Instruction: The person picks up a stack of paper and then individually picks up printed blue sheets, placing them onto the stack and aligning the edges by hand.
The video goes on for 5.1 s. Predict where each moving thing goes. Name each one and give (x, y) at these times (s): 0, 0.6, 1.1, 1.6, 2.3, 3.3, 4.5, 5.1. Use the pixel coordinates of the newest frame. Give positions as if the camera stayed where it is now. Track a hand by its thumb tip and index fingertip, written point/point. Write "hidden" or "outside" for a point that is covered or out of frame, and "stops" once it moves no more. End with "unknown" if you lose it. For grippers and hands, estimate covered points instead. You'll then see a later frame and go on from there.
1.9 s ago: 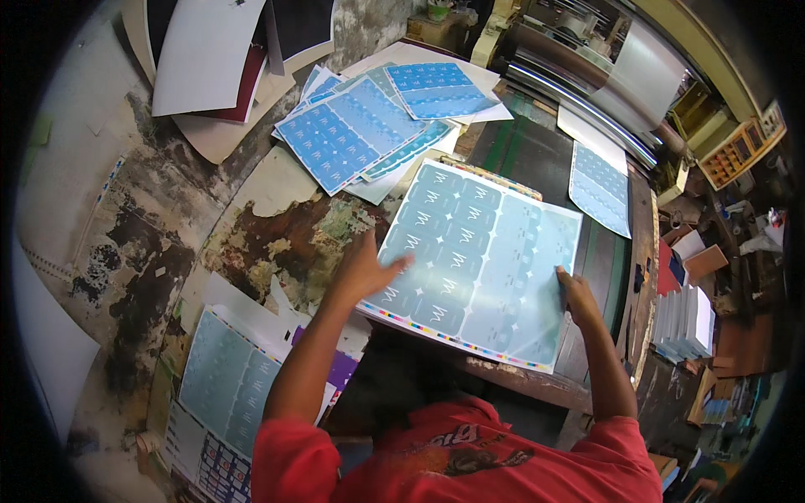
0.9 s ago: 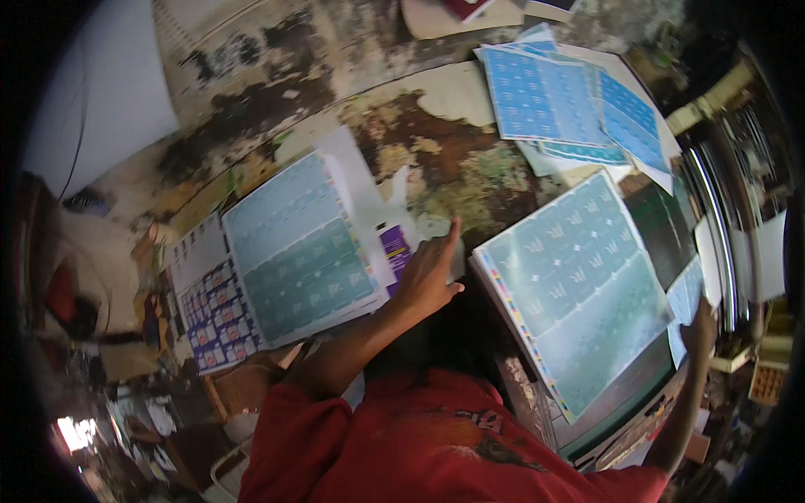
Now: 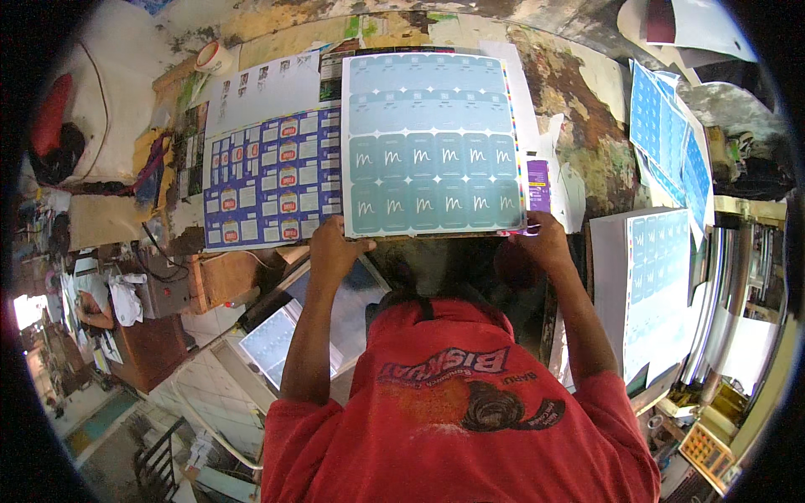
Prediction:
bundle of teal printed sheets: (433, 143) (429, 147) (423, 157) (431, 156) (433, 135) (428, 152) (427, 142) (419, 69)
left hand: (370, 237)/(355, 224) (367, 226)/(356, 219) (347, 254)/(343, 246) (421, 258)/(421, 241) (425, 234)/(407, 215) (386, 266)/(366, 243) (364, 102)/(351, 105) (402, 148)/(373, 99)
right hand: (512, 232)/(524, 215) (552, 209)/(545, 210) (526, 248)/(527, 237) (527, 242)/(526, 237) (449, 236)/(463, 214) (502, 259)/(512, 232) (483, 93)/(475, 93) (470, 134)/(473, 89)

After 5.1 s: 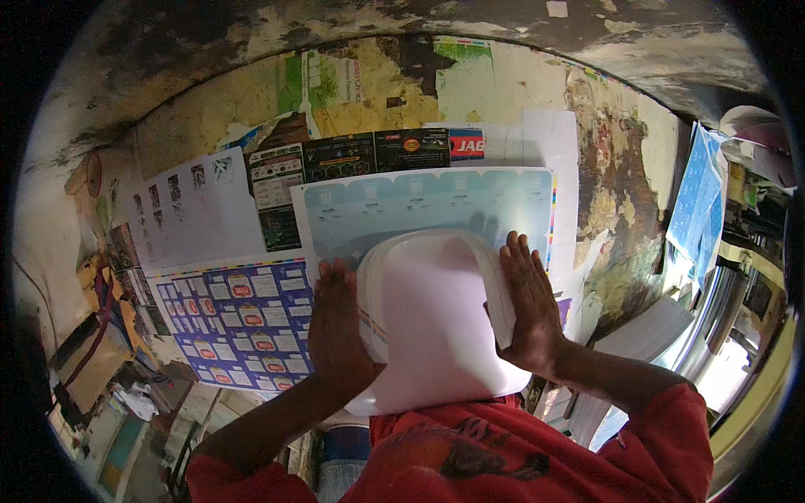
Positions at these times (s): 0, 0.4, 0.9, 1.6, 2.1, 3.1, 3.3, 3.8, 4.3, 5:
bundle of teal printed sheets: (434, 314) (423, 302) (436, 277) (426, 314) (426, 286) outside (441, 403) (426, 319) (432, 319) (430, 297)
left hand: (400, 336)/(350, 273) (338, 235)/(303, 211) (424, 371)/(430, 359) (419, 373)/(371, 345) (415, 391)/(379, 383) outside (410, 364)/(333, 332) (306, 237)/(311, 226) (347, 266)/(330, 231) (345, 321)/(319, 307)
right hand: (491, 311)/(508, 247) (513, 214)/(512, 195) (478, 357)/(478, 343) (477, 365)/(512, 331) (452, 392)/(485, 379) outside/(609, 500) (508, 367)/(548, 306) (534, 221)/(512, 208) (502, 257)/(504, 213) (517, 311)/(521, 289)

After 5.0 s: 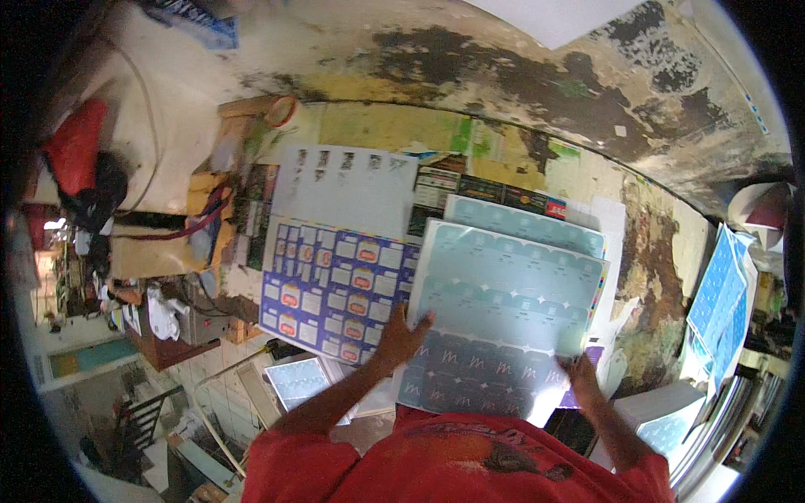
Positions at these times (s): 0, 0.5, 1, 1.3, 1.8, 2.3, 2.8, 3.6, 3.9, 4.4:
bundle of teal printed sheets: (501, 321) (326, 267) stops
bundle of teal printed sheets: (523, 224) (523, 224) (512, 294) (512, 286) (507, 293) (508, 299) (509, 301) (506, 297) (502, 301) (535, 319)
left hand: (435, 314)/(411, 303) (264, 268)/(258, 260) (402, 367)/(392, 347) (414, 365)/(410, 357) (401, 367)/(399, 355) (455, 399)/(463, 391) (467, 397)/(461, 383) (466, 389)/(455, 375) (437, 395)/(433, 374) (381, 397)/(360, 355)
right hand: (562, 346)/(567, 335) (378, 297)/(394, 285) (564, 384)/(575, 378) (561, 386)/(567, 383) (550, 401)/(550, 393) (537, 411)/(563, 402) (490, 399)/(506, 390) (490, 394)/(505, 385) (519, 410)/(538, 394) (666, 429)/(678, 413)

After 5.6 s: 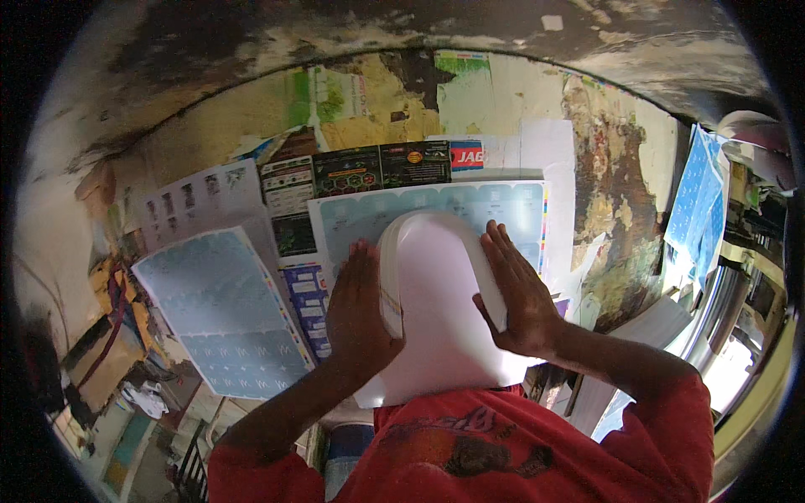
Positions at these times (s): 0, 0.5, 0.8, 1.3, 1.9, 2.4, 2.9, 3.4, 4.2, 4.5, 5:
bundle of teal printed sheets: (438, 308) (436, 306) (430, 300) (430, 288) (435, 260) (426, 264) (421, 269) (444, 410) (426, 301) stops
left hand: (393, 301)/(369, 249) (362, 268)/(347, 230) (358, 300)/(308, 271) (411, 390)/(414, 381) (416, 334)/(380, 327) (421, 376)/(393, 370) (416, 343)/(387, 341) (437, 496)/(372, 480) (320, 236)/(320, 219) (347, 235)/(331, 220) (343, 260)/(334, 230)
right hand: (481, 298)/(490, 233) (494, 258)/(501, 210) (514, 258)/(552, 213) (468, 384)/(466, 376) (463, 329)/(491, 312) (457, 375)/(483, 366) (455, 337)/(479, 331) (519, 477)/(563, 450) (523, 211)/(504, 204) (506, 217)/(501, 198) (508, 245)/(509, 196)

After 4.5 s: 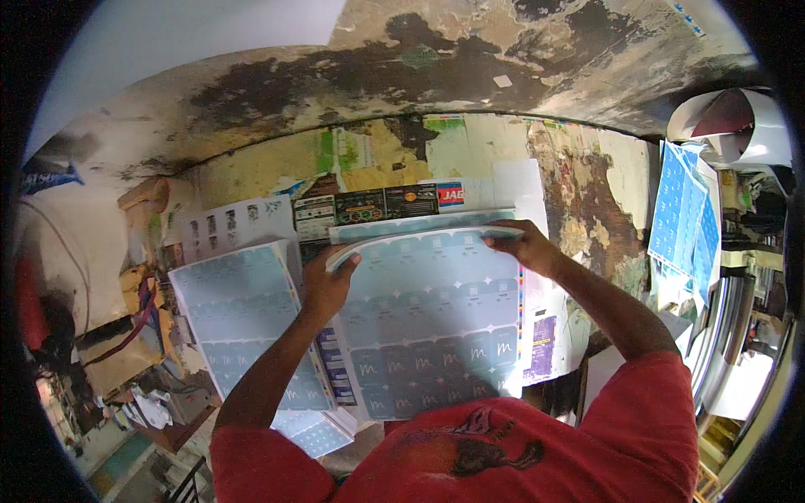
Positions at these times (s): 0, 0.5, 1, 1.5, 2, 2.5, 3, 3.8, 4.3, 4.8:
bundle of teal printed sheets: (431, 321) (427, 322) (432, 321) (239, 343) (243, 335) stops
bundle of teal printed sheets: (421, 223) (421, 223) (421, 223) (421, 223) (435, 294) (439, 311) stops
left hand: (360, 258)/(348, 249) (356, 281)/(350, 255) (354, 348)/(336, 335) (172, 363)/(167, 352) (373, 393)/(357, 383) (365, 406)/(360, 392) (381, 402)/(367, 394) (431, 410)/(414, 398) (429, 395)/(412, 391) (419, 407)/(404, 391)
right hand: (485, 243)/(484, 231) (491, 268)/(486, 225) (509, 326)/(509, 316) (298, 354)/(309, 335) (509, 362)/(528, 349) (518, 389)/(520, 379) (505, 388)/(523, 380) (454, 398)/(467, 387) (454, 391)/(465, 383) (462, 401)/(477, 381)

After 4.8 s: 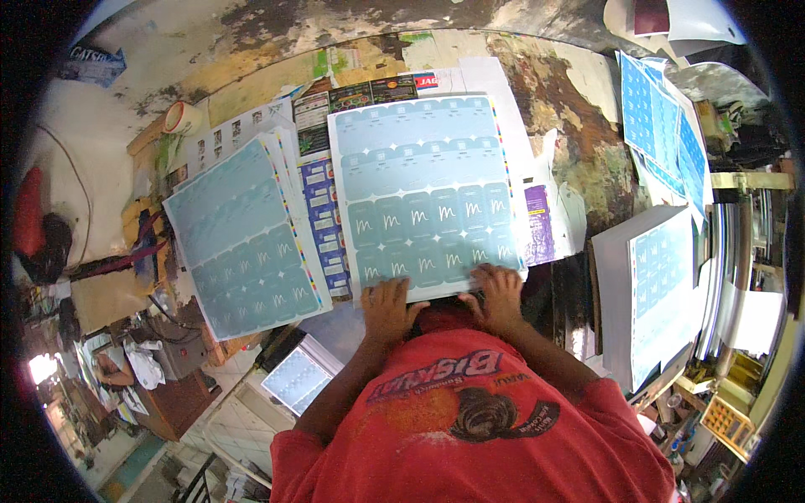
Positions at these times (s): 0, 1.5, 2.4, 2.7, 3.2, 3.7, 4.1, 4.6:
bundle of teal printed sheets: (426, 195) (432, 198) (426, 203) (425, 193) (428, 192) (422, 148) (425, 162) (415, 160)
left hand: (420, 300)/(402, 280) (373, 138)/(360, 134) (364, 142)/(342, 124) (417, 270)/(400, 231) (410, 292)/(411, 275) (401, 177)/(379, 190) (407, 235)/(385, 242) (408, 210)/(389, 225)
right hand: (466, 295)/(479, 268) (473, 123)/(471, 121) (474, 132)/(475, 99) (474, 237)/(481, 194) (477, 283)/(470, 264) (450, 171)/(471, 174) (452, 225)/(472, 224) (449, 203)/(469, 208)

